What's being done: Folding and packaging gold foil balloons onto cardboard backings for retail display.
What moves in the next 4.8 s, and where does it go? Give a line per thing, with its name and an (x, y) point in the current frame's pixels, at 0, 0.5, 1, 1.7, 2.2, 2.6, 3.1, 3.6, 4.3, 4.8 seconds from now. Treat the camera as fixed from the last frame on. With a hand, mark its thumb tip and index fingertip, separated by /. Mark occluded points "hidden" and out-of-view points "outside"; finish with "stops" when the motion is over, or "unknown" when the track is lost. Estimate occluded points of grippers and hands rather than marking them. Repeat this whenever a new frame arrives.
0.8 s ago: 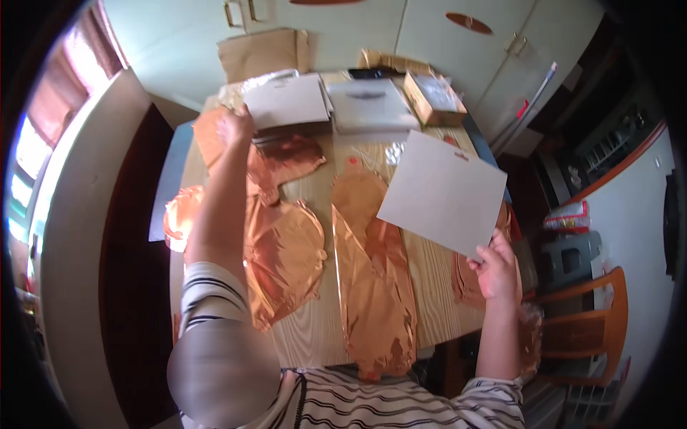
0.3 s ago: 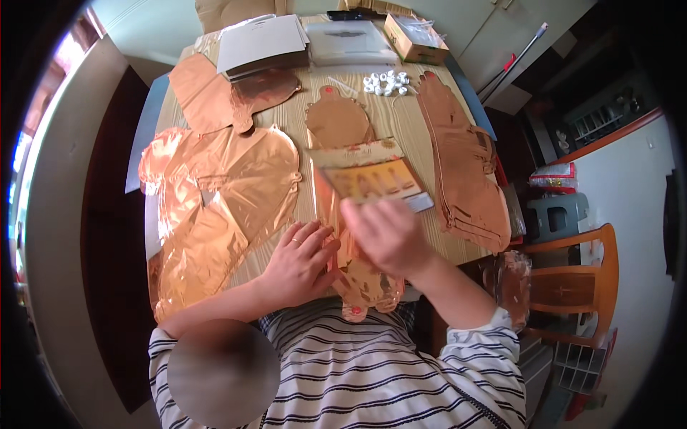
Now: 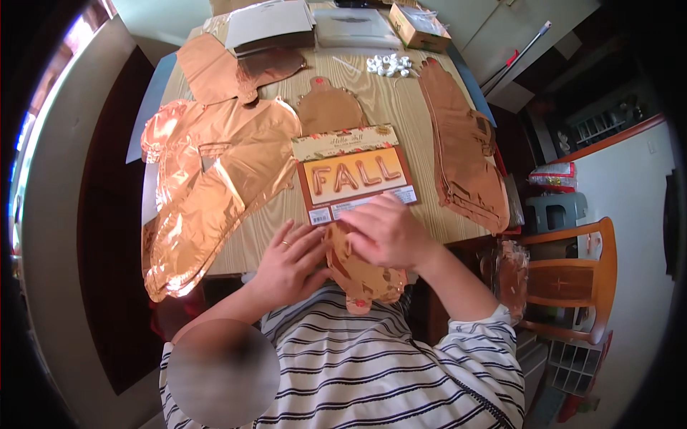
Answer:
FALL printed cardboard backing: (354, 175) (357, 182) (365, 197) (358, 206) (351, 199) (355, 214) (411, 171) (368, 197) (356, 208) (348, 219)
long folded gold foil balloon bundle: (352, 220) (354, 227) (360, 242) (358, 254) (351, 227) (346, 203) (393, 147) (362, 185) (353, 191) (350, 197)
left hand: (325, 269)/(326, 244) (303, 251)/(326, 220) (309, 267)/(329, 236) (320, 260)/(325, 252) (319, 253)/(310, 245) (318, 261)/(307, 246) (350, 266)/(349, 243) (340, 264)/(357, 249) (319, 265)/(332, 250) (321, 281)/(328, 270)
right hand: (357, 237)/(347, 214) (395, 254)/(390, 241) (400, 272)/(398, 265) (399, 253)/(395, 238) (391, 232)/(399, 214) (362, 270)/(365, 250) (435, 218)/(423, 216) (400, 235)/(386, 237) (365, 257)/(360, 237) (362, 257)/(358, 242)

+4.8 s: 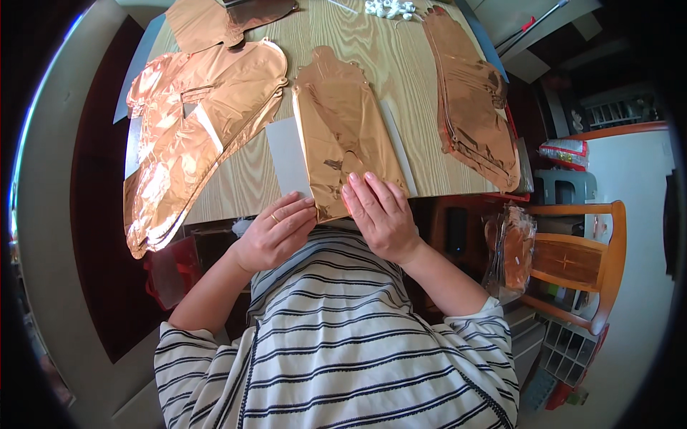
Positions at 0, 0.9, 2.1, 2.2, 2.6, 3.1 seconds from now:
FALL printed cardboard backing: (338, 161) (335, 156) (327, 151) stops
long folded gold foil balloon bundle: (342, 139) (339, 131) (329, 118) (329, 120) (329, 121) (328, 114)
left hand: (305, 230)/(312, 218) (314, 219)/(324, 207) (345, 193)/(359, 153) (340, 171)/(354, 127) (358, 154)/(368, 113) (362, 165)/(356, 106)
right hand: (354, 206)/(349, 188) (380, 193)/(375, 166) (346, 232)/(315, 211) (347, 230)/(313, 208) (347, 233)/(312, 206) (353, 232)/(331, 196)

